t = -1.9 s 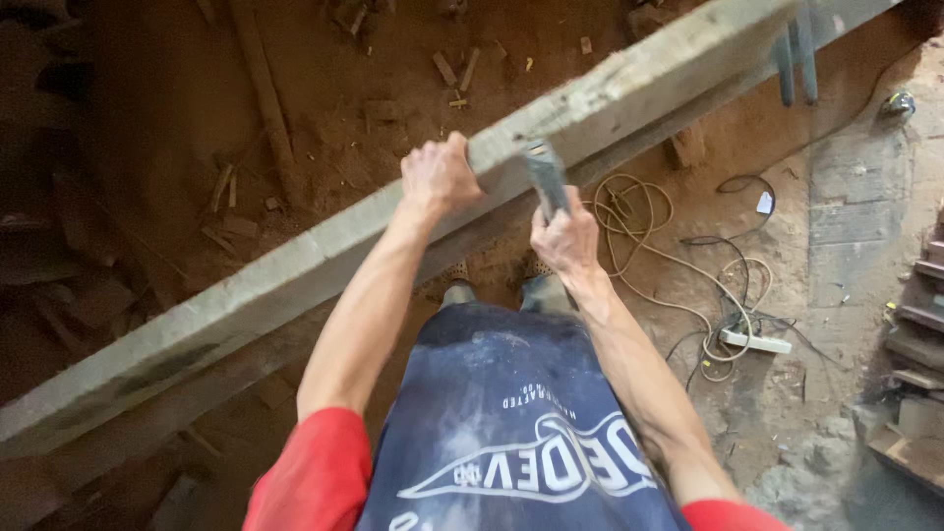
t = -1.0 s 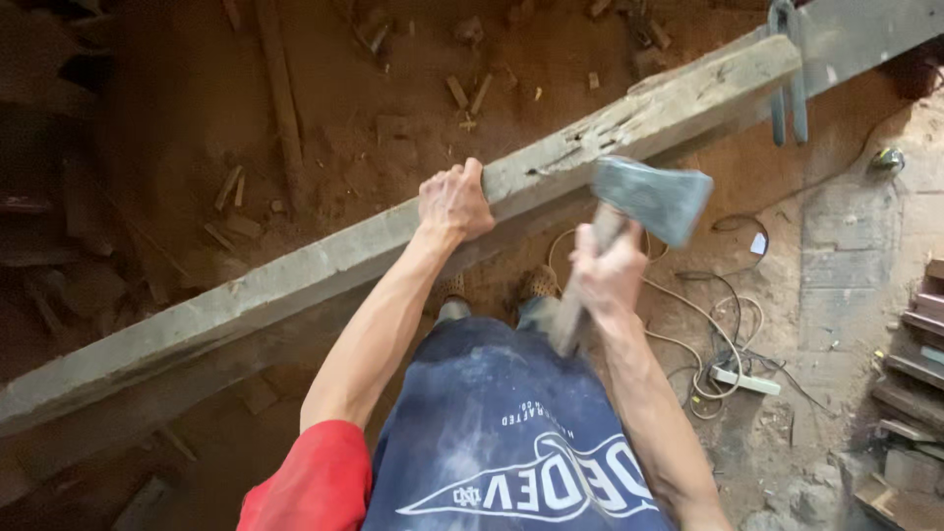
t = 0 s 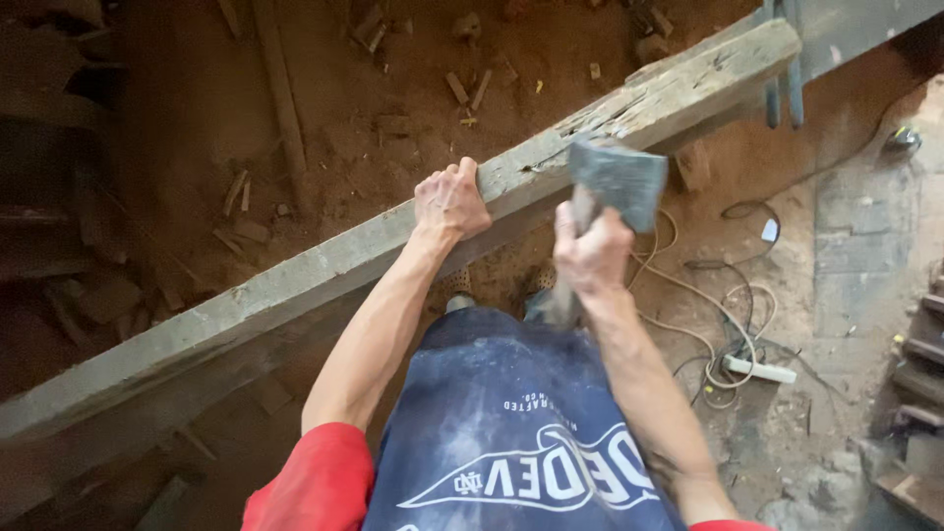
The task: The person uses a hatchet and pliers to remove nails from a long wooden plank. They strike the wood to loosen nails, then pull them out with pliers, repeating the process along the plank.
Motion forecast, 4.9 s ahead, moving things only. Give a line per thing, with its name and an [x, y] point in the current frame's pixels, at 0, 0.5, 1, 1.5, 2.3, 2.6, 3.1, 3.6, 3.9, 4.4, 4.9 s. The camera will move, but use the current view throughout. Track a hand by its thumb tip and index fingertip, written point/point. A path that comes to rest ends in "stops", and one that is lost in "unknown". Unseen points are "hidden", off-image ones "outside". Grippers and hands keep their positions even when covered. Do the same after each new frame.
hatchet with wooden handle: [590, 218] [581, 231] [582, 222] [584, 216] [582, 239] [579, 245] [640, 252] [627, 204] [646, 144] [664, 184] [664, 184]
long weathered wooden plank: [386, 242] [390, 241] [388, 236] [377, 244] [390, 259] [390, 261] [433, 258] stops
long metal pincer pliers: [783, 62] [783, 62] [783, 62] [783, 62] [783, 62] [783, 62] [783, 62] [783, 62] [783, 62] outside [650, 147]
left hand: [466, 197]/[463, 173] [468, 205]/[467, 174] [468, 198]/[466, 169] [447, 220]/[450, 173] [451, 258]/[449, 235] [465, 278]/[450, 247] [589, 225]/[588, 212] [650, 203]/[644, 193] [646, 203]/[638, 194] [628, 196]/[619, 187] [619, 161]/[633, 107]
right hand: [565, 204]/[578, 209] [558, 212]/[573, 217] [558, 214]/[577, 200] [556, 217]/[578, 210] [548, 238]/[561, 229] [548, 242]/[559, 238] [628, 224]/[628, 225] [619, 193]/[620, 186] [659, 136]/[699, 132] [741, 39]/[766, 3] [717, 170]/[694, 122]

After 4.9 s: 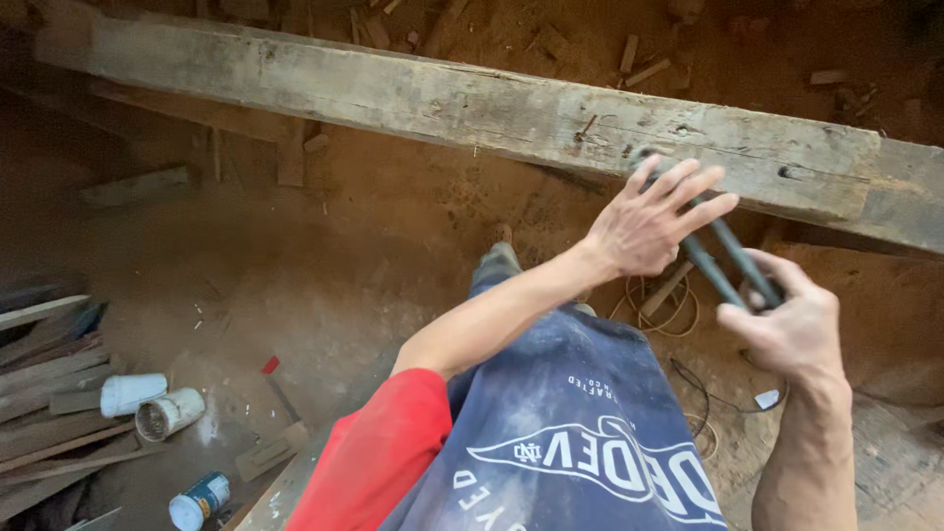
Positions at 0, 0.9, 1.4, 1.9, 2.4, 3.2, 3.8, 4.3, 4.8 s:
long metal pincer pliers: [705, 236] [630, 160] [630, 133] [615, 136] [612, 148] [686, 159] [734, 210] [759, 224] [782, 237]
left hand: [665, 228]/[719, 197] [607, 236]/[650, 196] [603, 248]/[647, 193] [596, 249]/[654, 196] [586, 240]/[640, 187] [512, 239]/[543, 158] [503, 246]/[535, 180] [470, 249]/[528, 200] [443, 253]/[489, 202]
right hand: [725, 306]/[747, 255] [621, 288]/[718, 247] [609, 288]/[739, 245] [614, 298]/[750, 252] [623, 277]/[733, 234] [718, 232]/[749, 230] [731, 220]/[740, 212] unknown

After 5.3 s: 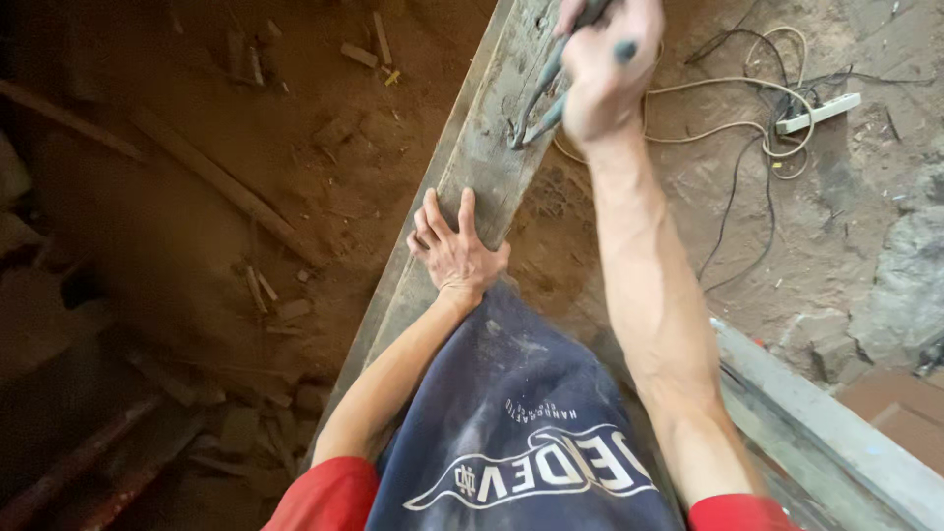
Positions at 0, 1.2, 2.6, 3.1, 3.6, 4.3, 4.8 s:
long metal pincer pliers: [563, 74] [527, 102] [569, 75] [537, 88] [519, 49] [586, 65] [553, 46]
left hand: [503, 249]/[467, 193] [503, 248]/[454, 194] [504, 231]/[471, 170] [509, 233]/[473, 163] [524, 244]/[498, 201] [517, 233]/[484, 185] [521, 235]/[494, 185]
right hand: [570, 33]/[570, 21] [526, 105]/[507, 47] [605, 4]/[608, 17] outside/[521, 2] outside [597, 50]/outside outside

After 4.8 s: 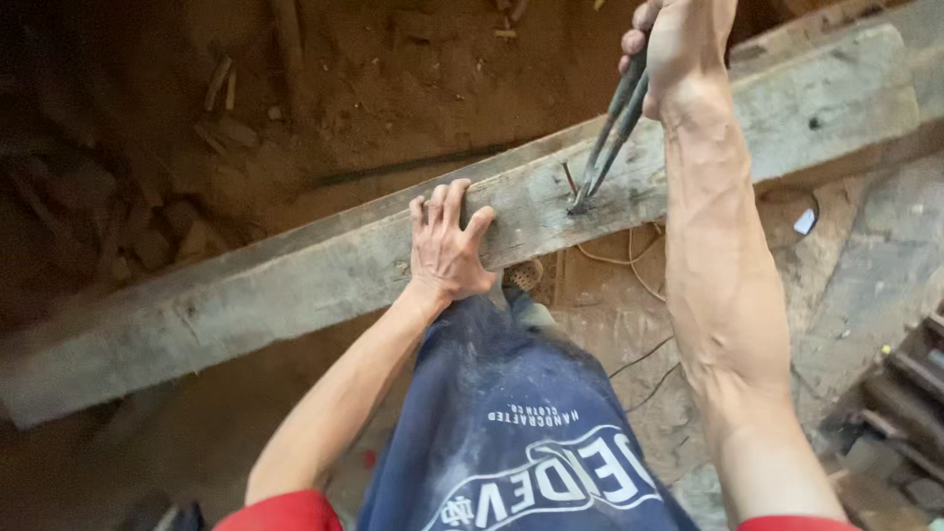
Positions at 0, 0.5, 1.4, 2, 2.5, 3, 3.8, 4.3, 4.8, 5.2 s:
long metal pincer pliers: [624, 111] [616, 155] outside [724, 121] [687, 161] [877, 81] [862, 28] [828, 37] [826, 52] [742, 91]
left hand: [485, 257]/[489, 199] [483, 249]/[479, 195] [485, 234]/[473, 184] [493, 196]/[484, 155] [475, 173]/[466, 168] [597, 177]/[578, 103] [660, 153]/[634, 80] [655, 154]/[623, 80] [664, 124]/[676, 36] [673, 86]/[703, 56]
right hand: outside/[667, 11] [676, 84]/[689, 63] outside [781, 127]/[875, 64] [741, 188]/[818, 120] [942, 117]/outside [895, 36]/outside [829, 73]/outside [827, 104]/outside [751, 120]/outside

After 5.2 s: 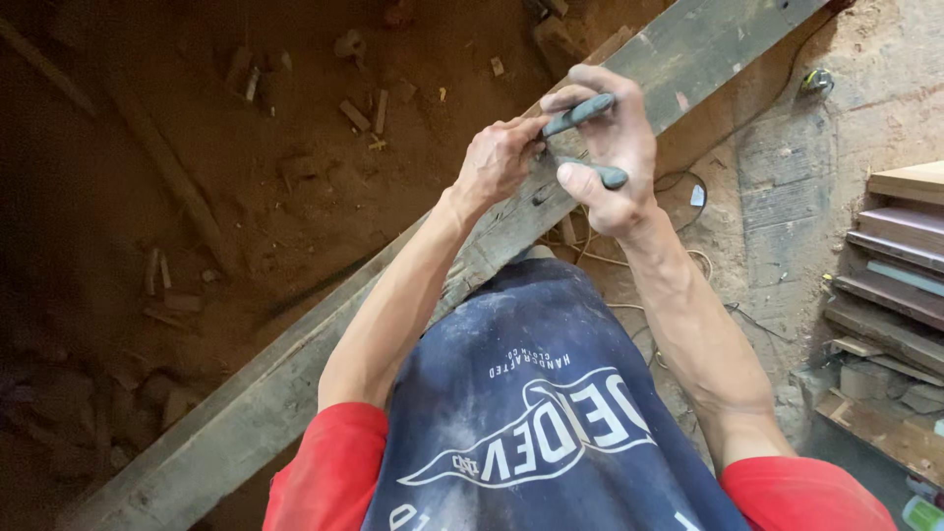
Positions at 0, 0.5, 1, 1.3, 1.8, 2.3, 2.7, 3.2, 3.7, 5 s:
long metal pincer pliers: [578, 142] [584, 116] [604, 89] [622, 144] [608, 132] [622, 135] [619, 145] [604, 158] [583, 191] [642, 186]
left hand: [540, 146]/[553, 119] [550, 236]/[494, 152] [551, 232]/[501, 156] [555, 233]/[505, 155] [555, 192]/[523, 130] [552, 152]/[575, 115] [555, 157]/[577, 126] [562, 189]/[544, 144] [528, 229]/[504, 168] [541, 222]/[508, 181]
right hand: [574, 168]/[585, 77] [595, 73]/[610, 82] [649, 17]/[644, 25] [658, 126]/[657, 109] [670, 156]/[641, 65] [671, 160]/[655, 74] [639, 153]/[654, 104] [622, 191]/[592, 134] [617, 185]/[627, 181] [659, 240]/[663, 206]

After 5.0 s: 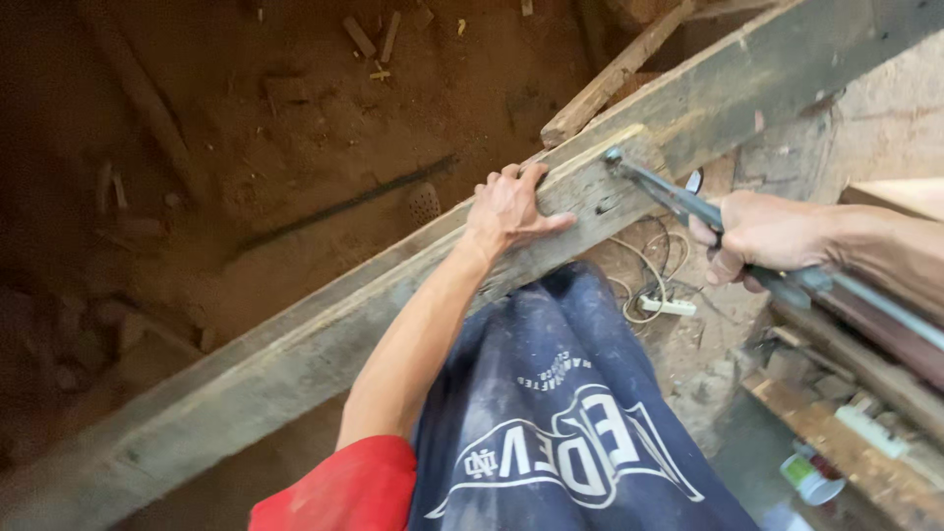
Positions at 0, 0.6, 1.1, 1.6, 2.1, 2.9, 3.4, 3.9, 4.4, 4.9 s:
long metal pincer pliers: [701, 218] [721, 179] [715, 149] [721, 140] [708, 142] [758, 131] [750, 143] outside [597, 235] [594, 264]
left hand: [573, 221]/[540, 165] [568, 226]/[537, 172] [578, 191]/[526, 143] [577, 174]/[514, 138] [588, 161]/[524, 142] [595, 159]/[531, 134] [589, 165]/[526, 145] [581, 162]/[518, 142] [523, 190]/[504, 166] [551, 210]/[566, 219]
right hand: [706, 277]/[718, 244] [767, 223]/[743, 207] [732, 193]/[722, 190] [746, 183]/[719, 176] [729, 182]/[707, 172] [786, 165]/[750, 161] [791, 179]/[788, 172] [854, 84]/[764, 43] [649, 270]/[599, 262] [621, 281]/[579, 263]

